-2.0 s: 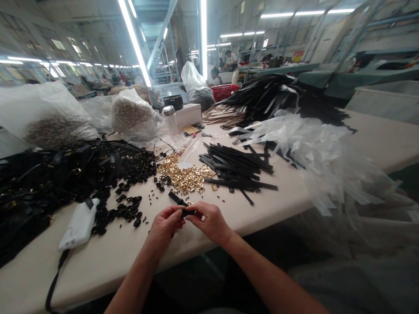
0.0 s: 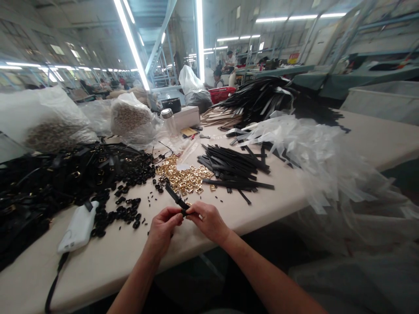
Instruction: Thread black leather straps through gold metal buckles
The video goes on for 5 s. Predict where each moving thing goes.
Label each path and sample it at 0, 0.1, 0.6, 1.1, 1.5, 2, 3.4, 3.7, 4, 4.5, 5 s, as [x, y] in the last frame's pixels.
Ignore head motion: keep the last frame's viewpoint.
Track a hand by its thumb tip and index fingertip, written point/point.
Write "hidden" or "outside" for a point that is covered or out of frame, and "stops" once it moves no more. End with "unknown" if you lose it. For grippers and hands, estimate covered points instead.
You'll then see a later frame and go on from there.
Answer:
black leather strap with gold buckle: [177, 200] [174, 201] [178, 200] [173, 203] [177, 203] [184, 199] [168, 200] [164, 197] [167, 200] [161, 205] [162, 201]
left hand: [182, 214]/[181, 212] [181, 213]/[180, 214] [183, 214]/[184, 209] [182, 213]/[184, 208] [179, 211]/[181, 207] [178, 211]/[177, 206] [175, 211]/[178, 212] [175, 212]/[177, 213] [175, 212]/[176, 213] [168, 212]/[167, 212] [174, 212]/[176, 213]
right hand: [186, 215]/[187, 217] [186, 216]/[186, 220] [187, 213]/[189, 213] [186, 212]/[187, 214] [188, 212]/[183, 199] [188, 212]/[188, 212] [181, 217]/[176, 207] [178, 212]/[173, 214] [177, 213]/[179, 221] [178, 217]/[180, 225] [177, 217]/[178, 224]

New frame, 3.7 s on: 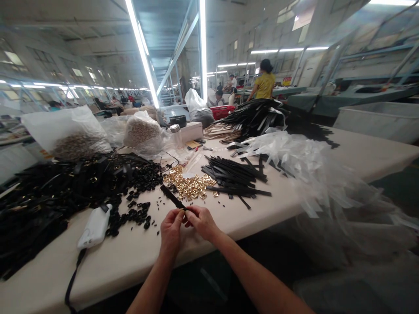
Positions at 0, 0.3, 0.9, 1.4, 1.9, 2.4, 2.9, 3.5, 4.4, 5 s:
black leather strap with gold buckle: [174, 199] [176, 202] [171, 206] [172, 203] [116, 206] hidden hidden hidden hidden hidden
black leather strap: hidden hidden hidden hidden hidden hidden [217, 190] [182, 186] [186, 186] [189, 190]
left hand: [184, 212]/[184, 214] [183, 212]/[183, 214] [178, 212]/[176, 213] [183, 212]/[184, 213] [124, 204]/[123, 206] [87, 206]/[83, 205] [167, 183]/[169, 181] [170, 184]/[171, 184] [176, 185]/[177, 187] [182, 190]/[184, 190]
right hand: [186, 213]/[181, 214] [185, 214]/[186, 221] [185, 217]/[187, 224] [185, 216]/[186, 224] [186, 213]/[186, 212] [193, 209]/[193, 205] [215, 194]/[218, 190] [183, 188]/[180, 186] [183, 188]/[183, 186] [185, 191]/[186, 193]

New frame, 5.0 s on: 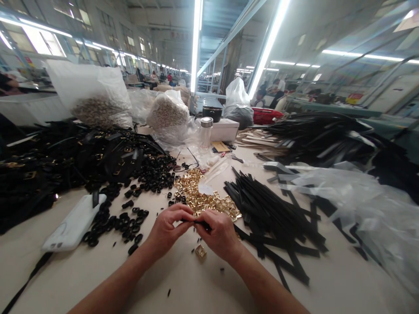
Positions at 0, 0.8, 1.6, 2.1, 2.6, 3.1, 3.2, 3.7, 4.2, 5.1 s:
black leather strap: [203, 224] [195, 225] [197, 222] [198, 222] [198, 219] [193, 213] [192, 216] [197, 220] [203, 223] [211, 217]
left hand: [194, 222]/[197, 222] [182, 207]/[183, 202] [186, 209]/[190, 206] [184, 211]/[184, 202] [180, 207]/[181, 199] [182, 209]/[182, 209] [184, 210]/[183, 212] [193, 214]/[191, 222] [165, 198]/[170, 200] [171, 203]/[166, 205]
right hand: [198, 222]/[198, 226] [200, 218]/[196, 219] [194, 225]/[192, 218] [194, 226]/[195, 207] [199, 224]/[199, 202] [203, 216]/[204, 222] [202, 219]/[204, 225] [195, 221]/[192, 216] [198, 221]/[198, 224] [203, 215]/[203, 216]

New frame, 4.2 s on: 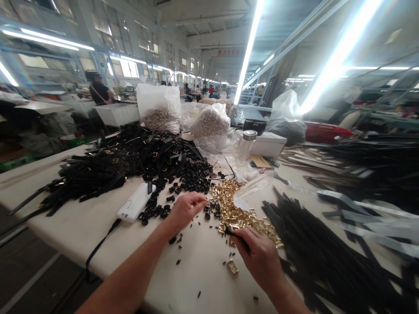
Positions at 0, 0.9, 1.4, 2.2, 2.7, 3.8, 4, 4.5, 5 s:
black leather strap: [240, 239] [248, 236] [242, 232] [236, 234] [228, 232] [241, 220] [238, 221] [236, 226] [234, 230]
left hand: [205, 203]/[209, 205] [210, 209]/[205, 209] [232, 225]/[226, 228] [238, 237]/[232, 232] [208, 208]/[205, 211] [226, 213]/[221, 212] [226, 214]/[222, 215] [226, 214]/[223, 214] [225, 216]/[222, 207]
right hand: [235, 235]/[234, 238] [240, 231]/[239, 232] [238, 230]/[237, 232] [238, 232]/[237, 214] [233, 236]/[233, 241] [244, 226]/[243, 229] [243, 227]/[241, 231] [239, 231]/[234, 228] [237, 234]/[231, 232]

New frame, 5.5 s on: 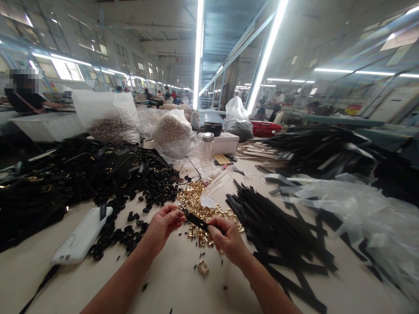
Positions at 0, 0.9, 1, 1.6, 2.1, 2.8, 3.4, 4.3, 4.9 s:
black leather strap: [200, 223] [201, 238] [201, 238] [202, 229] [202, 230] [199, 232] [199, 231] stops
gold metal buckle: [183, 214] [186, 215] [187, 217] [194, 220] [199, 229] stops
left hand: [182, 212]/[178, 210] [186, 211]/[185, 211] [184, 210]/[185, 209] [194, 220]/[195, 212] [198, 228]/[195, 223] [199, 229]/[197, 224] [203, 233]/[198, 232] [196, 224]/[193, 224] [200, 229]/[198, 231]
right hand: [207, 227]/[206, 233] [197, 228]/[200, 240] [199, 227]/[199, 238] [203, 230]/[202, 236] [202, 233]/[200, 236] [202, 231]/[203, 244] [199, 235]/[204, 245] [205, 233]/[205, 240] [203, 233]/[203, 239]

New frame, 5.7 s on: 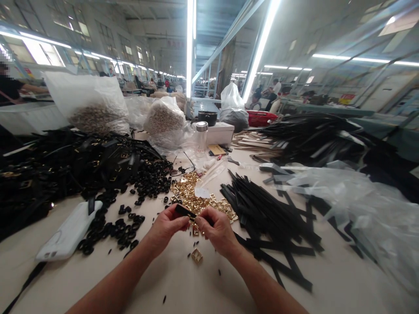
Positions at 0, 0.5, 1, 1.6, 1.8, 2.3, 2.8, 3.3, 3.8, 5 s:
black leather strap: [191, 215] [192, 216] [194, 217] [197, 227] [195, 225] [190, 228] [198, 227] [197, 231] [196, 213] [181, 203]
gold metal buckle: [194, 219] [194, 220] [196, 220] [191, 228] [190, 224] [193, 228] [194, 223] [198, 229] [194, 219] [188, 222]
left hand: [191, 218]/[188, 214] [191, 215]/[190, 214] [190, 214]/[194, 210] [192, 227]/[192, 223] [191, 224]/[189, 221] [191, 228]/[191, 220] [193, 226]/[192, 222] [196, 232]/[194, 233] [194, 219]/[193, 222] [190, 224]/[190, 225]
right hand: [196, 218]/[199, 224] [194, 223]/[189, 232] [197, 221]/[202, 235] [192, 229]/[192, 238] [192, 228]/[192, 236] [195, 230]/[196, 240] [195, 227]/[197, 238] [204, 215]/[204, 221] [189, 225]/[187, 217] [188, 228]/[184, 235]

